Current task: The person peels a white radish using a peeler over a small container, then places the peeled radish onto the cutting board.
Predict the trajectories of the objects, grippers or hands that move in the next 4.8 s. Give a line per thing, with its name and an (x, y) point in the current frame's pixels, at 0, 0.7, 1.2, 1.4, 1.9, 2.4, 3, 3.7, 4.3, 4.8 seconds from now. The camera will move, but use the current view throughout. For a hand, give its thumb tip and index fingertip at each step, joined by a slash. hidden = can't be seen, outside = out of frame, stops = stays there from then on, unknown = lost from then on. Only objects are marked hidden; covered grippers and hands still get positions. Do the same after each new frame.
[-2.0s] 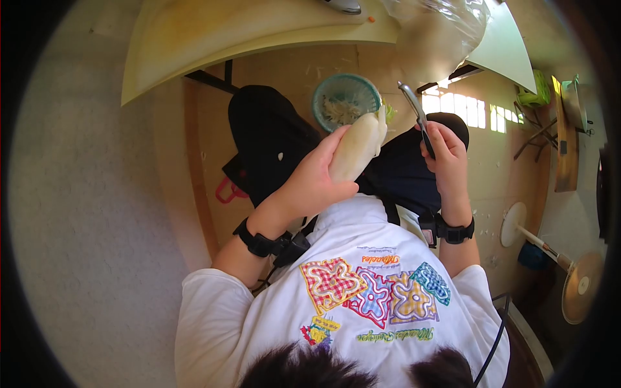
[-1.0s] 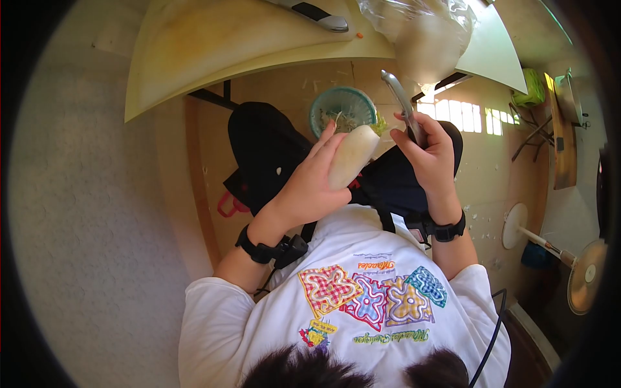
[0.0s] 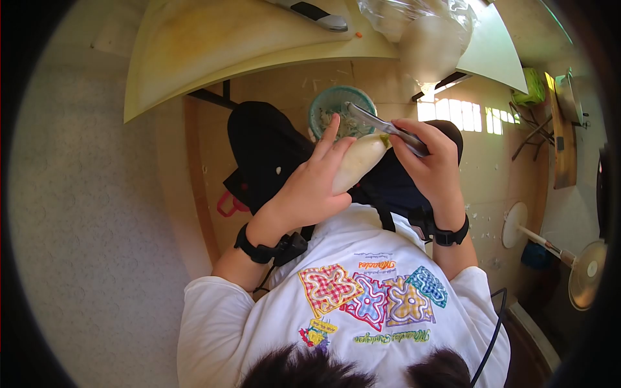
white radish with green stem: (352, 169) (344, 159) (343, 159) (344, 159) (343, 163) (344, 164) (346, 168) (348, 171) (338, 168) (335, 161)
metal vegetable peeler: (385, 127) (371, 171) (369, 170) (369, 170) (374, 156) (377, 153) (401, 129) (398, 134) (379, 155) (362, 179)
left hand: (342, 191)/(350, 141) (358, 183)/(348, 126) (353, 187)/(345, 128) (353, 185)/(345, 128) (352, 187)/(344, 132) (353, 189)/(345, 133) (352, 201)/(350, 139) (351, 199)/(352, 137) (348, 190)/(339, 136) (345, 186)/(334, 129)
right hand: (397, 141)/(399, 124) (382, 178)/(380, 165) (379, 180)/(376, 168) (378, 179)/(376, 166) (381, 168)/(379, 156) (386, 162)/(386, 151) (405, 144)/(404, 140) (379, 155)/(384, 137) (387, 160)/(384, 153) (370, 181)/(370, 174)

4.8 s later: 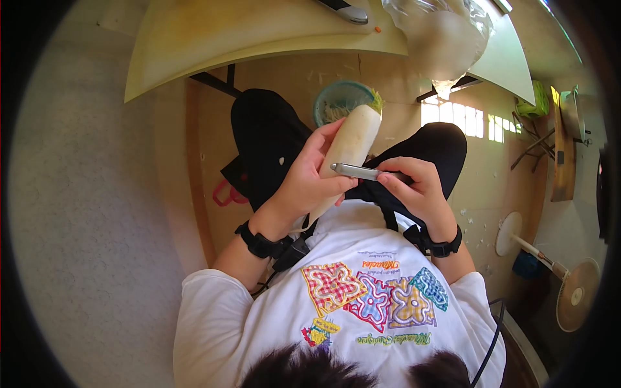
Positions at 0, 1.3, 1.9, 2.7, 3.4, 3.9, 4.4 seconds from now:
metal vegetable peeler: (372, 175) (377, 163) (382, 150) (405, 129) (370, 166) (366, 165) (372, 155)
left hand: (356, 181)/(347, 122) (358, 181)/(349, 124) (355, 184)/(348, 130) (358, 193)/(357, 133) (354, 176)/(344, 119) (351, 176)/(340, 119) (354, 177)/(343, 125)
right hand: (380, 178)/(380, 171) (384, 169)/(385, 161) (390, 156)/(390, 154) (412, 140)/(406, 143) (379, 169)/(382, 165) (374, 169)/(375, 164) (380, 162)/(380, 155)

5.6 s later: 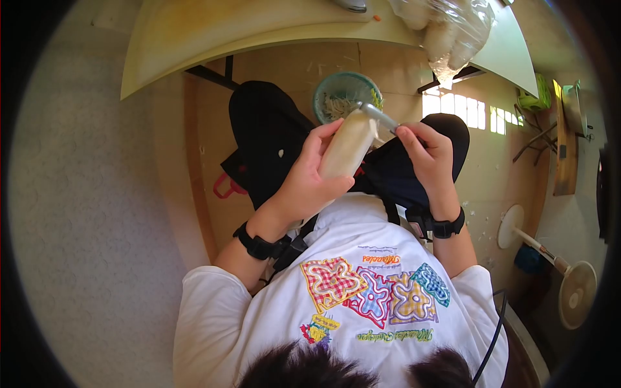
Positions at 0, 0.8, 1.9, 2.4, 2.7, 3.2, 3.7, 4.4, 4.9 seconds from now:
white radish with green stem: (343, 153) (350, 153) (346, 158) (346, 166) (346, 170) (345, 169) (345, 172) (343, 168) (346, 162)
metal vegetable peeler: (390, 123) (410, 130) (402, 136) (397, 146) (400, 146) (395, 151) (401, 147) (421, 120) (400, 128)
left hand: (354, 179)/(342, 122) (361, 181)/(352, 121) (357, 188)/(357, 133) (352, 194)/(357, 139) (346, 200)/(362, 146) (342, 192)/(366, 160) (333, 194)/(368, 167) (331, 195)/(362, 158) (353, 186)/(354, 131)
right hand: (396, 134)/(396, 131) (418, 141)/(412, 142) (406, 143)/(398, 147) (403, 151)/(401, 150) (404, 149)/(402, 147) (401, 155)/(398, 155) (402, 150)/(405, 144) (428, 133)/(424, 133) (387, 148)/(393, 133)

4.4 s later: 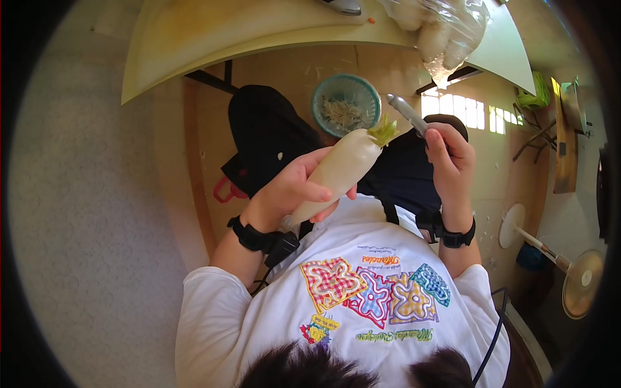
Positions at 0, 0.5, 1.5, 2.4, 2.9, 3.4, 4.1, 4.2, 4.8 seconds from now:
white radish with green stem: (340, 170) (343, 164) (332, 146) (339, 144) (337, 144) (340, 149) (346, 159) (348, 160) (349, 155)
metal vegetable peeler: (416, 120) (395, 129) (407, 122) (363, 158) (370, 151) (375, 141) (397, 117) stops
left hand: (327, 196)/(358, 160) (350, 188)/(350, 133) (346, 176)/(336, 111) (350, 177)/(337, 109) (346, 177)/(332, 109) (348, 180)/(337, 113) (351, 193)/(345, 123) (349, 198)/(350, 125) (350, 194)/(349, 120)
right hand: (424, 133)/(421, 133) (383, 149)/(389, 134) (404, 144)/(406, 124) (370, 167)/(372, 155) (377, 162)/(378, 152) (382, 151)/(385, 143) (403, 128)/(402, 126) (407, 130)/(402, 129) (379, 144)/(384, 118)

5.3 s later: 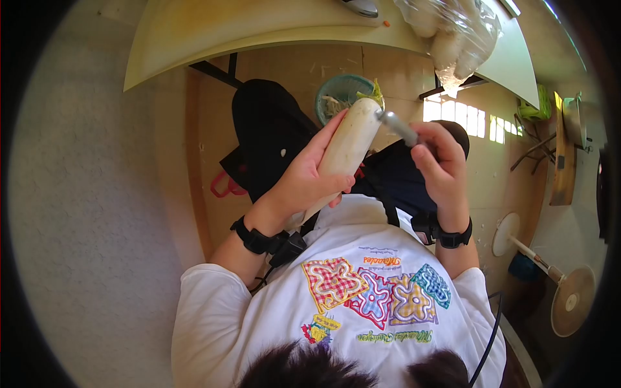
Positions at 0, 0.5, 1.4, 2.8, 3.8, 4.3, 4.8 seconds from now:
white radish with green stem: (344, 148) (347, 145) (350, 148) (356, 163) (351, 154) (352, 149) (357, 161)
metal vegetable peeler: (408, 133) (368, 162) (373, 168) (416, 119) (408, 118) (425, 111) (401, 121)
left hand: (352, 180)/(345, 113) (352, 180)/(344, 111) (357, 184)/(346, 114) (362, 185)/(358, 133) (359, 179)/(348, 127) (357, 176)/(351, 132) (363, 183)/(362, 133)
right hand: (408, 150)/(411, 124) (378, 173)/(379, 164) (381, 176)/(384, 166) (421, 131)/(423, 130) (411, 133)/(414, 128) (430, 128)/(423, 130) (383, 145)/(390, 125)

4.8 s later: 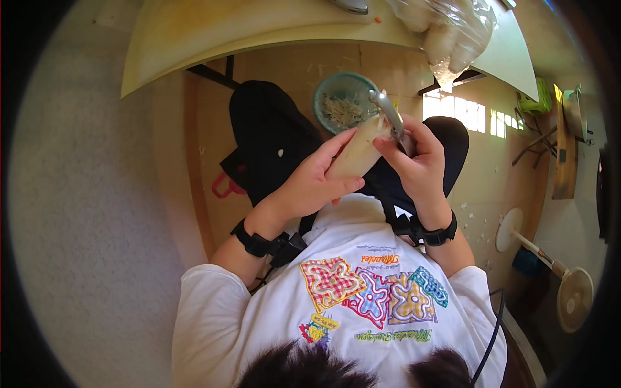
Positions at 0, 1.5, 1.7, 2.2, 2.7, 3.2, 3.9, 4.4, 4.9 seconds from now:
white radish with green stem: (352, 160) (345, 141) (354, 135) (370, 167) (350, 124) (351, 121) (352, 129) (354, 134) (349, 134)
metal vegetable peeler: (395, 118) (445, 111) (461, 133) (441, 171) (387, 146) (366, 149) (380, 133) (393, 124) (385, 141)
left hand: (358, 181)/(357, 132) (356, 174)/(363, 135) (369, 164)/(366, 111) (380, 205)/(379, 123) (363, 160)/(350, 84) (359, 156)/(346, 84) (355, 162)/(348, 93) (356, 168)/(352, 98) (352, 167)/(347, 98)
right hand: (378, 143)/(384, 122) (440, 138)/(445, 123) (455, 158)/(460, 143) (434, 197)/(438, 182) (394, 160)/(396, 145) (375, 158)/(375, 143) (385, 143)/(388, 132) (397, 136)/(401, 127) (393, 150)/(397, 139)

